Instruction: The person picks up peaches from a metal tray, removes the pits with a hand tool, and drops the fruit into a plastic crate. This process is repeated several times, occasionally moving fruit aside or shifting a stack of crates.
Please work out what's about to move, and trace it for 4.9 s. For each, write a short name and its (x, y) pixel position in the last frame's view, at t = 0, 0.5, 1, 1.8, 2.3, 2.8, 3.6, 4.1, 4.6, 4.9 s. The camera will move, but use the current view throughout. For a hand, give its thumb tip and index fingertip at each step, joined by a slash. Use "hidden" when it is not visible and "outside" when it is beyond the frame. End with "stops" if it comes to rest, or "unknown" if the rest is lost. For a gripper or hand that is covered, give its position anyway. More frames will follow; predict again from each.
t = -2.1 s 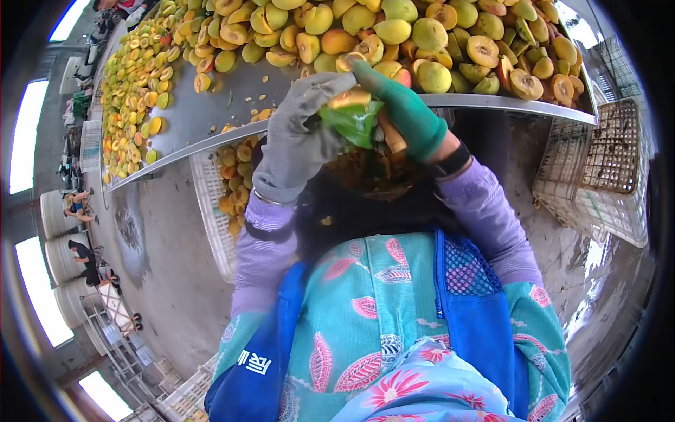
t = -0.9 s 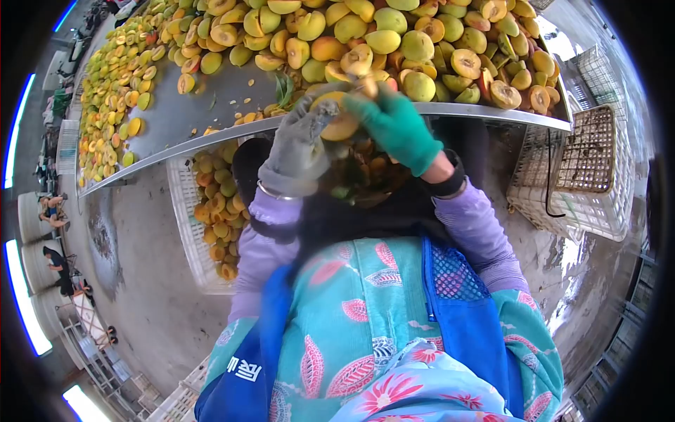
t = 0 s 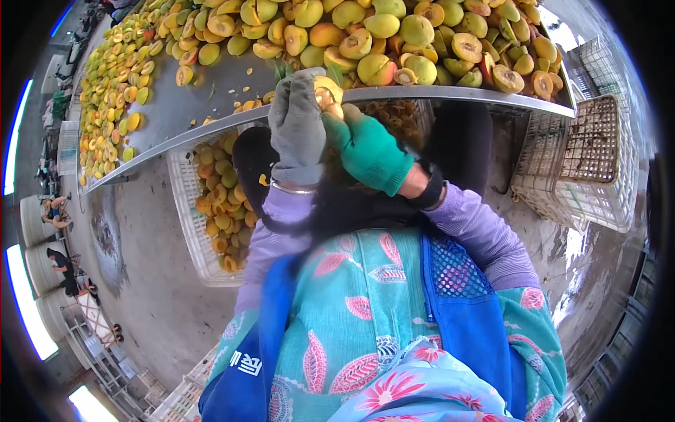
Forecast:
wooden-handled pitting knife: (334, 112) (342, 115) (335, 129) (317, 162) (355, 138) (327, 59) (320, 90) (344, 82) (341, 91) (340, 97)
yellow peach half: (326, 95) (321, 96) (354, 70) (295, 106) hidden hidden hidden hidden hidden hidden
yellow peach half: hidden hidden hidden hidden hidden (264, 52) (315, 71) (343, 60) (332, 62) (332, 77)
left hand: (301, 78)/(317, 74) (311, 83)/(316, 76) (355, 41)/(362, 54) (272, 80)/(299, 79) (257, 47)/(254, 43) (271, 50)/(276, 37) (306, 51)/(316, 51) (342, 30)/(347, 46) (324, 44)/(329, 37) (341, 62)/(348, 60)
right hand: (325, 119)/(335, 124) (327, 111)/(323, 140) (352, 74)/(331, 100) (297, 122)/(304, 163) (347, 100)/(337, 127) (313, 66)/(314, 72) (311, 96)/(318, 105) (341, 67)/(315, 105) (321, 87)/(313, 102) (330, 96)/(324, 114)

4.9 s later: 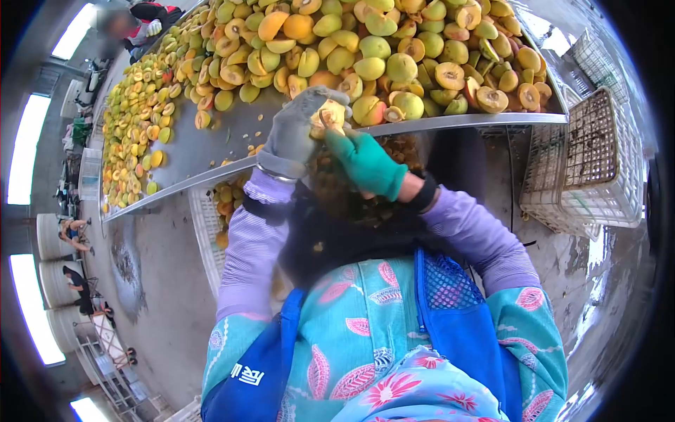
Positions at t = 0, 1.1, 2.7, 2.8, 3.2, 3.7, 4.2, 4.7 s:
wooden-handled pitting knife: (337, 135) (330, 189) (326, 139) (327, 140) (325, 153) (321, 173) (382, 139) (343, 113)
yellow peach half: (328, 118) (316, 142) hidden hidden hidden hidden hidden hidden
yellow peach half: hidden hidden (313, 123) (318, 122) (321, 129) (239, 189) hidden hidden
yellow peach half: hidden hidden hidden hidden hidden hidden (309, 60) (314, 126)
left hand: (334, 105)/(342, 102) (300, 111)/(324, 126) (312, 124)/(305, 106) (311, 115)/(306, 105) (314, 120)/(323, 117) (227, 168)/(241, 164) (314, 74)/(303, 58) (313, 116)/(320, 110)
right hand: (328, 134)/(326, 150) (317, 151)/(318, 181) (321, 145)/(334, 151) (318, 143)/(327, 151) (315, 141)/(309, 165) (322, 162)/(324, 193) (372, 98)/(362, 118) (335, 119)/(340, 121)

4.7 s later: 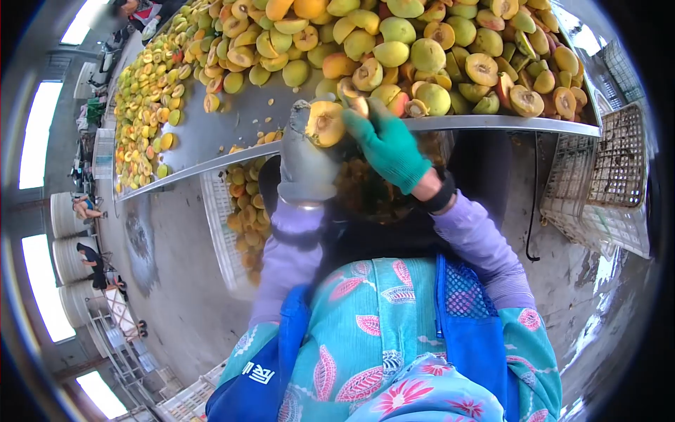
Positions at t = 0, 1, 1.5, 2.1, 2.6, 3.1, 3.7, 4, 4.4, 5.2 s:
wooden-handled pitting knife: (359, 108) (351, 183) (353, 184) (351, 175) (390, 75) hidden outside outside (459, 23) (587, 228)
yellow peach half: (325, 122) (343, 128) (354, 113) (341, 122) hidden hidden hidden hidden hidden hidden
heap of peach halves: outside outside outside outside outside outside outside (323, 21) (319, 58) (319, 58)
left hand: (322, 112)/(333, 102) (331, 98)/(347, 103) (349, 80)/(360, 81) (337, 103)/(359, 107) (200, 140)/(188, 135) outside outside outside (220, 24)/(215, 18) (267, 64)/(249, 52)
right hand: (349, 115)/(356, 116) (336, 144)/(333, 169) (342, 117)/(325, 153) (345, 138)/(338, 176) (372, 25)/(372, 62) unknown

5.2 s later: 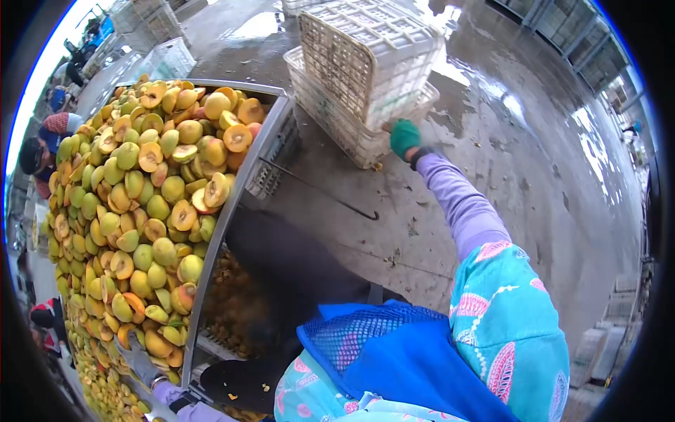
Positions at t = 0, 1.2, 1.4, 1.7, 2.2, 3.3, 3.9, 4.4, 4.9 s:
wooden-handled pitting knife: (387, 127) hidden hidden hidden (199, 339) (200, 366) (216, 384) (219, 414) (204, 348)
large orange peach half: hidden hidden hidden (121, 347) (155, 377) (180, 369) (184, 356) (196, 393) hidden
stack of white plastic crates: (364, 79) (501, 247) (509, 275) (504, 269) hidden hidden hidden hidden hidden
left hand: (128, 332)/(117, 332) (127, 335)/(119, 336) (119, 338)/(116, 335) (125, 359)/(117, 352) (146, 390)/(145, 368) (169, 371)/(169, 363) (168, 359)/(168, 351) (184, 406)/(190, 389) (156, 351)/(137, 337)
right hand: (391, 128)/(391, 126) (487, 335)/(485, 331) (476, 339)/(473, 333) (432, 287)/(430, 282) (208, 350)/(202, 335) (207, 376)/(209, 364) (189, 375)/(203, 386) (199, 407)/(215, 418) (193, 352)/(203, 355)

